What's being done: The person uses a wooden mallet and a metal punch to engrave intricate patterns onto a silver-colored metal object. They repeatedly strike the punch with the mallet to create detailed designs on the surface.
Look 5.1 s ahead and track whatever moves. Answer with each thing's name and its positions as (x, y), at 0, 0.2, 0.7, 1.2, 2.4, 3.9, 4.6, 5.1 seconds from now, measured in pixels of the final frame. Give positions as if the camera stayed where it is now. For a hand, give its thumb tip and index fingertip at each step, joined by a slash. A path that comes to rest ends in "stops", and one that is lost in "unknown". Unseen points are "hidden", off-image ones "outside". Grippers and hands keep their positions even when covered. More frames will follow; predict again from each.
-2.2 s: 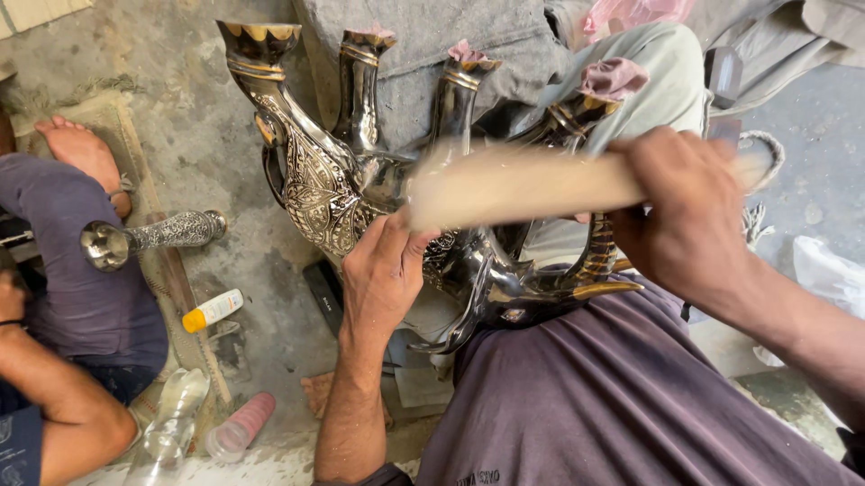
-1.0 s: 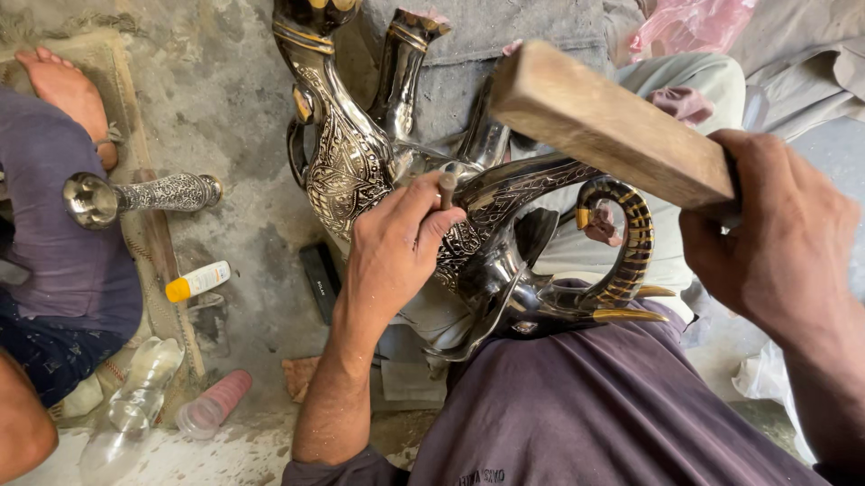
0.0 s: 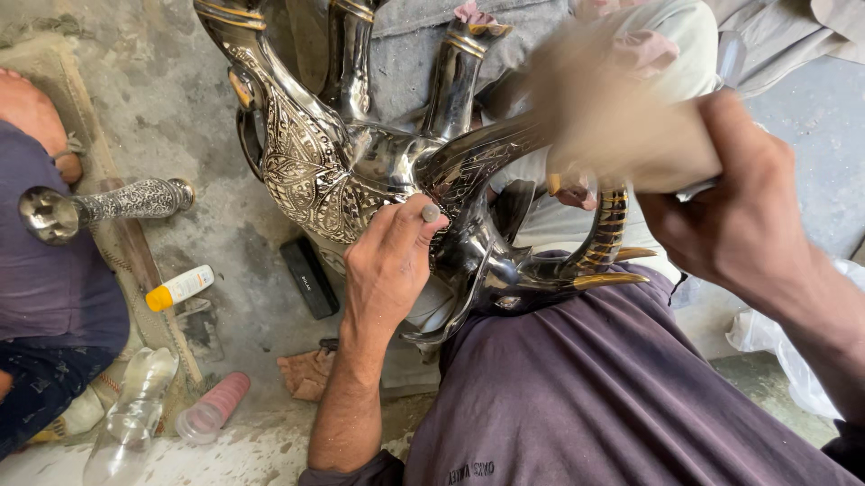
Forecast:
wooden mallet stick: (649, 135) (611, 154) (644, 120) (518, 166) (483, 184) (518, 247) (615, 151) (682, 143)
metal punch: (430, 215) (430, 212) (368, 246) (400, 249) hidden (340, 280) (476, 185) (474, 180)
left hand: (438, 220)/(430, 202) (437, 220)/(429, 201) (397, 244)/(385, 235) (424, 241)/(392, 233) (431, 239)/(421, 237) (375, 254)/(355, 245) (458, 212)/(472, 168) (453, 210)/(469, 166)
right hand: (657, 175)/(658, 137) (672, 158)/(662, 140) (657, 175)/(693, 145) (565, 157)/(527, 121) (507, 154)/(517, 153) (570, 249)/(563, 167) (587, 294)/(639, 220) (585, 287)/(630, 222)

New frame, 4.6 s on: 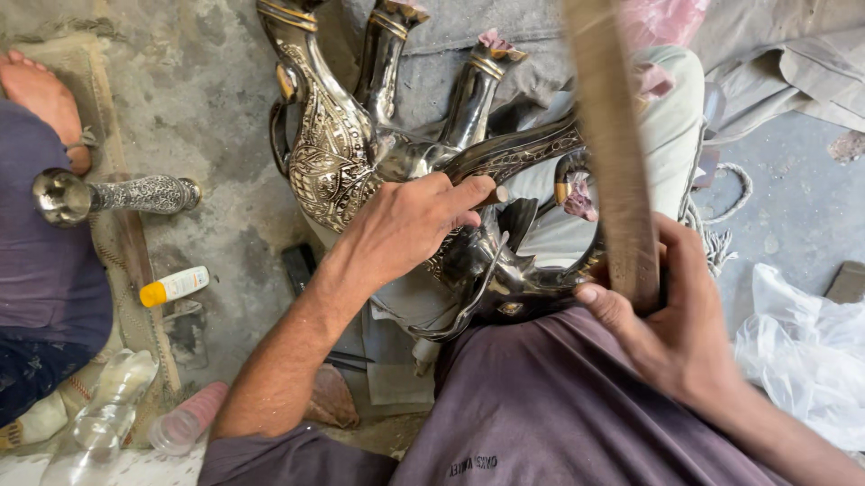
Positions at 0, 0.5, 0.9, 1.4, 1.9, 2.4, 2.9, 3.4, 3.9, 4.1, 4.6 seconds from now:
wooden mallet stick: (618, 169) (673, 167) (533, 180) (515, 195) (726, 128) (682, 216) (759, 150) (682, 203) (698, 201) (761, 172) (657, 195)
metal punch: (492, 196) (490, 191) (481, 196) (476, 215) (471, 234) (484, 241) (483, 239) (490, 243) (490, 242) (482, 239) (432, 239)
left hand: (473, 220)/(490, 179) (468, 218)/(487, 178) (466, 214)/(478, 186) (468, 223)/(476, 194) (471, 247)/(469, 220) (463, 248)/(484, 228) (465, 245)/(480, 223) (460, 244)/(488, 231) (461, 245)/(484, 228) (462, 245)/(479, 226) (456, 243)/(442, 228)
right hand: (591, 296)/(638, 231) (588, 293)/(628, 235) (580, 297)/(608, 241) (575, 303)/(599, 243) (668, 215)/(727, 187) (675, 201)/(692, 197) (666, 207)/(677, 193) (681, 215)/(679, 205) (672, 208)/(670, 200) (665, 203)/(679, 191) (673, 201)/(688, 189)

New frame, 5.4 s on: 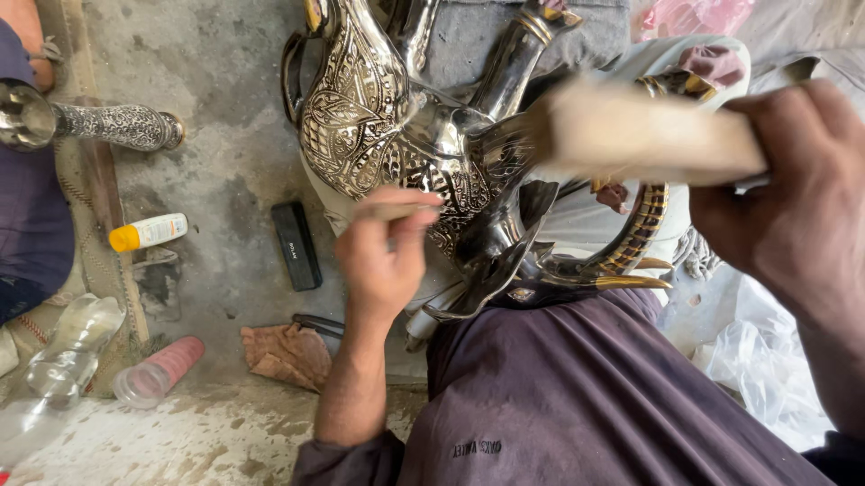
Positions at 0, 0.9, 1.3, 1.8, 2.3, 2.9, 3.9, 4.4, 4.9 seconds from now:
wooden mallet stick: (669, 139) (716, 120) (729, 106) (746, 113) (829, 37) (460, 185) (459, 256) (540, 174) (507, 207)
metal punch: (399, 211) (417, 221) (420, 197) (386, 179) (459, 200) hidden (463, 190) hidden hidden
engraved silver elephant statue: (432, 155) (488, 142) (509, 131) (510, 122) (481, 108) stops
left hand: (430, 213)/(422, 202) (409, 219)/(433, 218) (406, 186)/(432, 192) (411, 181)/(392, 162) (498, 183)/(461, 181) (501, 185)/(483, 174) (509, 209)/(500, 189) (509, 209)/(498, 191) (490, 194)/(491, 172)
right hand: (703, 152)/(738, 136) (670, 189)/(677, 158) (680, 177)/(691, 150) (694, 180)/(730, 146) (701, 155)/(758, 64) (509, 132)/(518, 78) (576, 157)/(579, 120) (568, 146)/(606, 120) (571, 144)/(602, 135)

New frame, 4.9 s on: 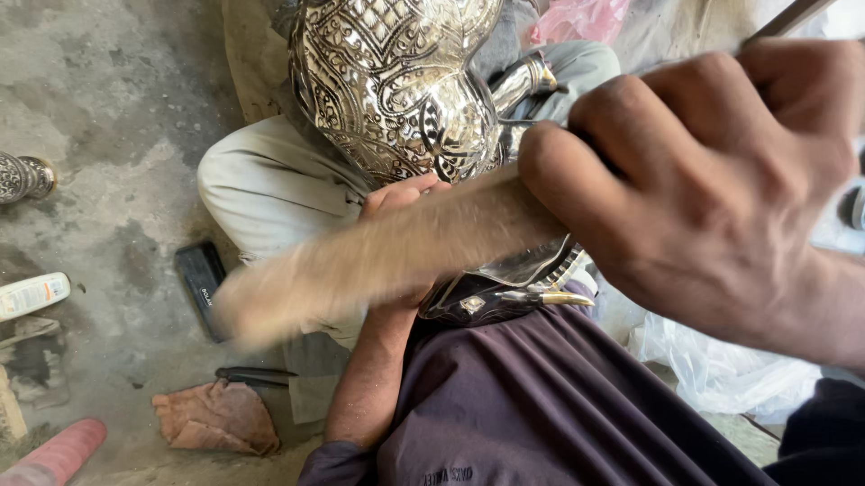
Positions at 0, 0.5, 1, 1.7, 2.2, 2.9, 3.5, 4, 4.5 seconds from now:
wooden mallet stick: (473, 227) (470, 202) (386, 242) (378, 278) (386, 279) (475, 210) (537, 95) (691, 119) (624, 158)
metal punch: hidden hidden hidden hidden hidden hidden (387, 203) (469, 173) hidden
left hand: (441, 211)/(437, 189) (414, 208)/(376, 177) (450, 202)/(432, 178) (452, 198)/(437, 188) (438, 206)/(423, 195) (466, 207)/(469, 210) (420, 204)/(387, 189) (468, 182)/(477, 159) (474, 185)/(484, 157)
right hand: (527, 158)/(561, 149) (583, 189)/(598, 113) (515, 167)/(504, 113) (499, 188)/(509, 126) (512, 178)/(522, 147) (530, 184)/(529, 142) (619, 164)/(672, 120) (640, 171)/(692, 134) (675, 149)/(686, 142)

